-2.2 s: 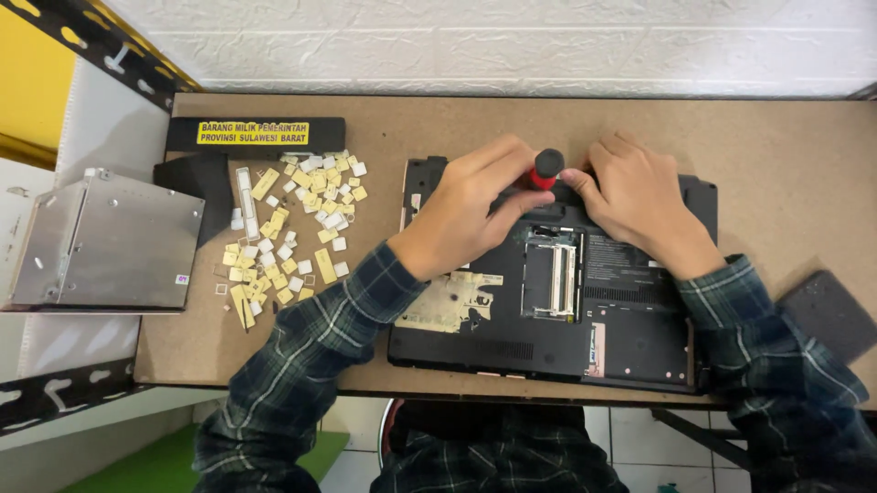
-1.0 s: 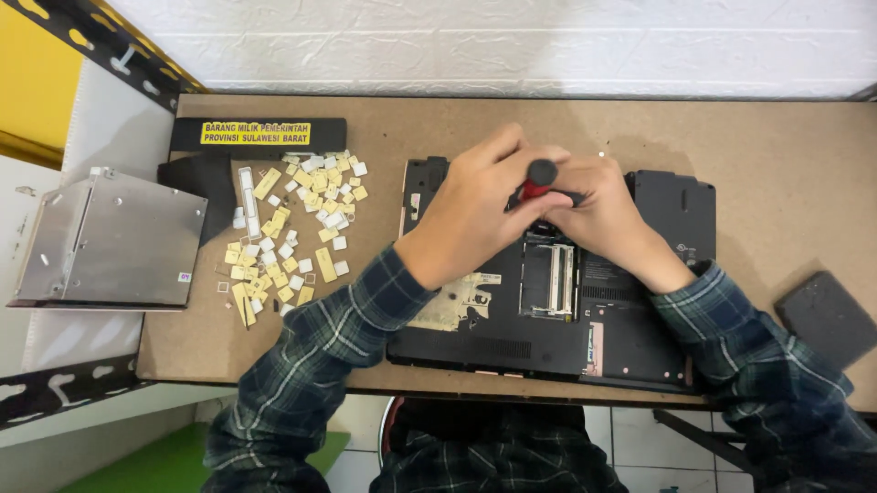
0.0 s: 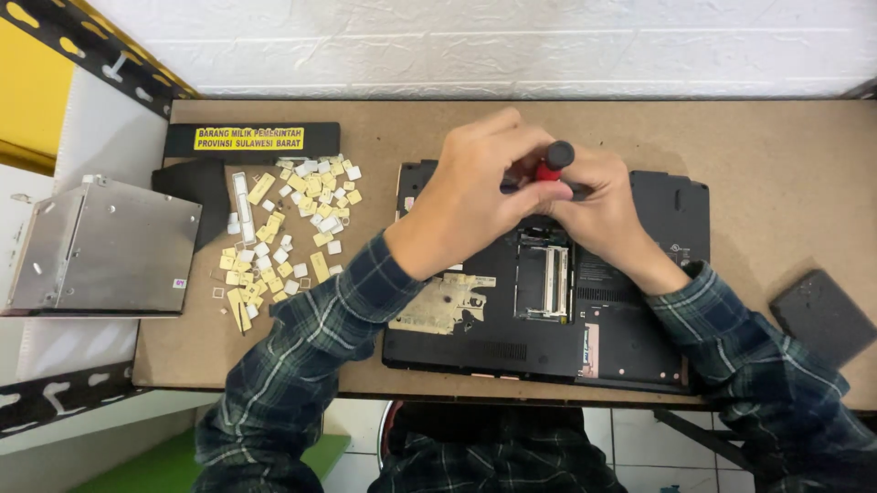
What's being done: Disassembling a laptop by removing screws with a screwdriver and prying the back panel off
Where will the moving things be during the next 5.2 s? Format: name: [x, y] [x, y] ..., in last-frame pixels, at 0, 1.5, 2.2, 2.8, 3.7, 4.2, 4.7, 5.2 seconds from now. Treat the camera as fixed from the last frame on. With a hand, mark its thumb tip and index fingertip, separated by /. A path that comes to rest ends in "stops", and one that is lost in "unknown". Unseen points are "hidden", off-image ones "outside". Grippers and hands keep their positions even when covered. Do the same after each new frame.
left hand: [575, 198]/[554, 166] [566, 182]/[563, 157] [581, 189]/[554, 168] [572, 190]/[566, 166] [573, 195]/[564, 166] [571, 193]/[555, 178] [556, 195]/[549, 176] [553, 182]/[549, 170]
right hand: [525, 202]/[528, 189] [540, 194]/[517, 179] [527, 187]/[531, 197] [523, 196]/[515, 182] [516, 197]/[520, 194] [521, 204]/[520, 192] [525, 198]/[514, 186] [529, 194]/[510, 175]

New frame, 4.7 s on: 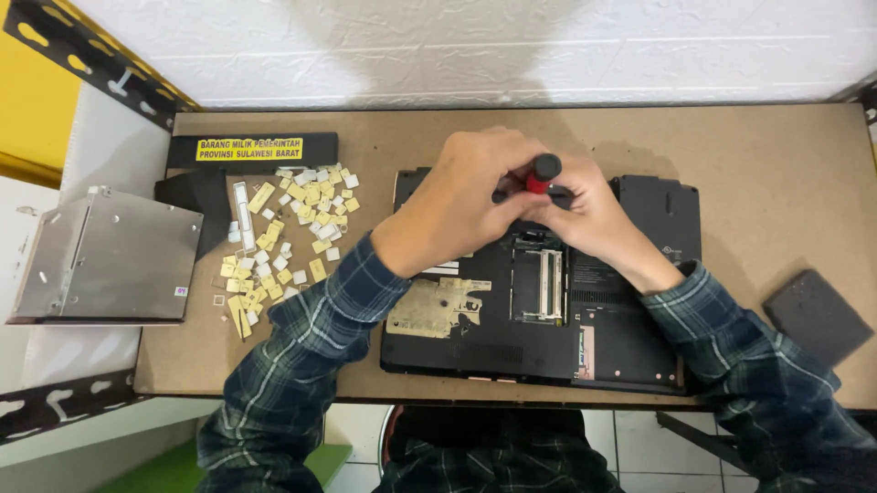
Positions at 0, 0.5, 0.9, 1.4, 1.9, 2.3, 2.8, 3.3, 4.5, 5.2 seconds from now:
left hand: [547, 200]/[540, 182] [544, 188]/[540, 177] [560, 192]/[552, 164] [557, 197]/[543, 170] [546, 191]/[553, 166] [563, 189]/[551, 175] [564, 183]/[552, 166] [560, 182]/[550, 172] [540, 187]/[564, 159] [568, 187]/[556, 143]
right hand: [518, 204]/[507, 193] [522, 200]/[504, 182] [510, 206]/[507, 198] [511, 203]/[520, 210] [526, 197]/[506, 187] [508, 207]/[511, 198] [516, 207]/[517, 205] [512, 211]/[510, 209] [529, 196]/[512, 197] [519, 201]/[537, 208]

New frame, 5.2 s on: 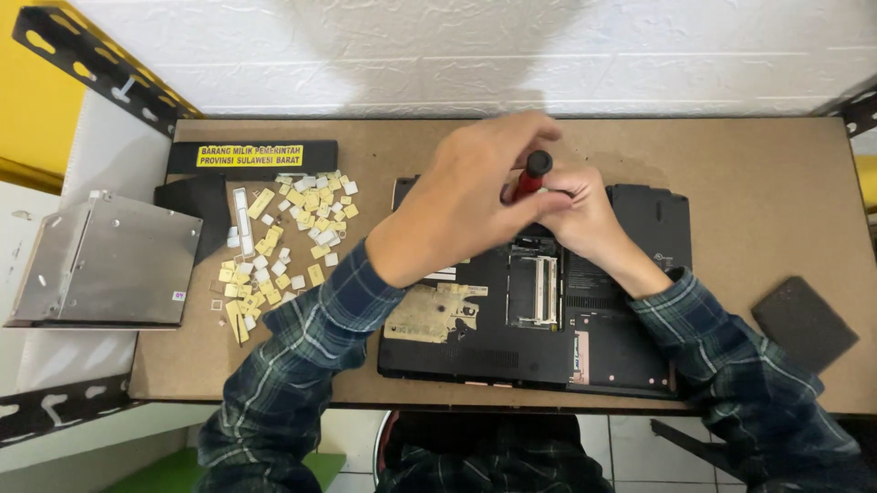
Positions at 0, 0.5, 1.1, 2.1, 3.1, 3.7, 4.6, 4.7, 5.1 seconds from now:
red and black screwdriver: [529, 183] [518, 188] [523, 174] [521, 184] [519, 183] [517, 190] [488, 198] [483, 199] [456, 214]
left hand: [561, 193]/[549, 151] [554, 197]/[547, 157] [565, 188]/[542, 164] [550, 204]/[547, 184] [526, 192]/[533, 184] [535, 206]/[545, 190] [489, 198]/[499, 173] [484, 202]/[492, 176] [454, 220]/[452, 191]
right hand: [514, 207]/[531, 214] [516, 201]/[504, 200] [513, 209]/[520, 212] [509, 212]/[505, 214] [520, 201]/[508, 206] [513, 210]/[501, 204] [528, 199]/[566, 193] [531, 193]/[570, 191] [558, 185]/[590, 183]

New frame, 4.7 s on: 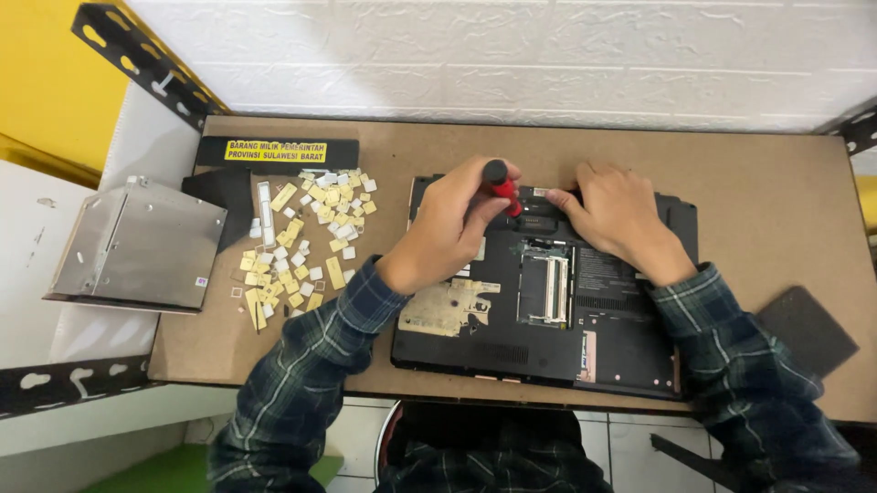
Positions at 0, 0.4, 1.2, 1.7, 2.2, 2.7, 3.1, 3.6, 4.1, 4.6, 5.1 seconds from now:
red and black screwdriver: [506, 192] [484, 201] [483, 219] [493, 227] [421, 171] [462, 196] [539, 196] [588, 179] stops
black laptop: [545, 283] [558, 279] [564, 280] [565, 281] [553, 280] [547, 287] stops
left hand: [507, 194]/[516, 170] [482, 207]/[481, 180] [483, 225]/[483, 203] [491, 233]/[496, 214] [420, 177]/[409, 151] [474, 197]/[452, 168] [502, 232]/[501, 191] [295, 215]/[298, 209] [298, 212]/[299, 209] [341, 229]/[344, 217] [291, 218]/[297, 209]
right hand: [546, 194]/[583, 194] [574, 185]/[604, 185] [595, 178]/[617, 189] [594, 176]/[618, 190] [573, 178]/[593, 189] [557, 183]/[575, 193] [547, 213]/[524, 208] [580, 187]/[555, 185] stops

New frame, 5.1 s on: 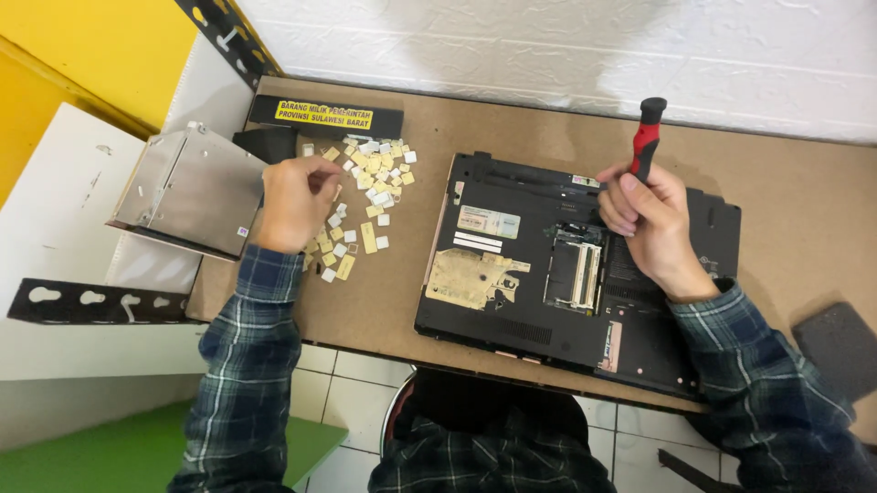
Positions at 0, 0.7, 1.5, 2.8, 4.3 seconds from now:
red and black screwdriver: [639, 167] [651, 166] [633, 172] [777, 204] [811, 233]
black laptop: [580, 273] [580, 273] [585, 271] [625, 256] [638, 267]
left hand: [333, 180]/[340, 173] [369, 183]/[375, 173] [499, 258]/[504, 255] [436, 262]/[435, 259] [548, 216]/[562, 217]
right hand: [623, 176]/[599, 173] [641, 174]/[644, 178] [619, 179]/[655, 186] [733, 167]/[767, 182] [794, 173]/[795, 186]

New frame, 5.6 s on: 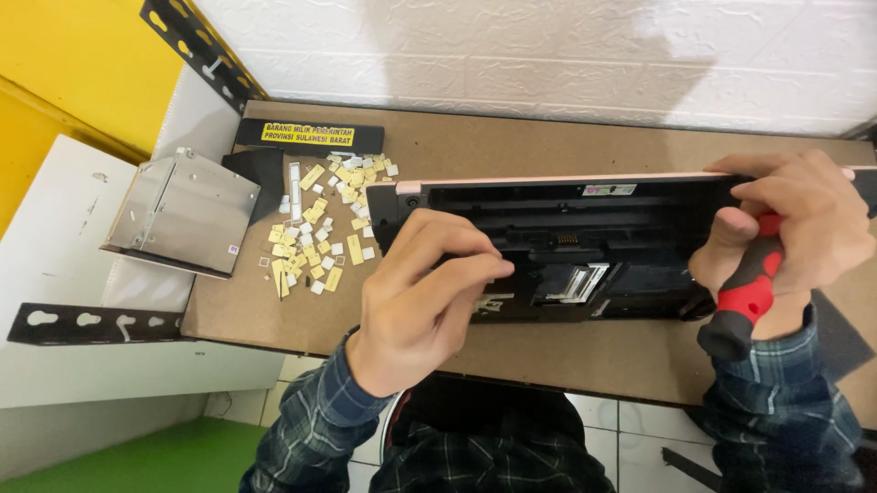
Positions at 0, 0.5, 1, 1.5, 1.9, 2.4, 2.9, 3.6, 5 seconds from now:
red and black screwdriver: [755, 271] [754, 273] [754, 269] [746, 278] [742, 279] [735, 278] [733, 278] [732, 277] [701, 214]
left hand: [486, 260]/[504, 262] [469, 257]/[492, 264] [487, 259]/[494, 262] [510, 271]/[514, 273] [471, 240]/[516, 234] [508, 221]/[497, 222] [521, 229]/[506, 226] [503, 228]/[507, 239] [497, 190]/[499, 197]
right hand: [724, 205]/[723, 218] [730, 209]/[723, 212] [719, 201]/[721, 209] [730, 206]/[726, 201] [734, 208]/[734, 195] [726, 213]/[735, 194] [727, 217]/[731, 195] [731, 208]/[733, 194] [692, 156]/[699, 171]

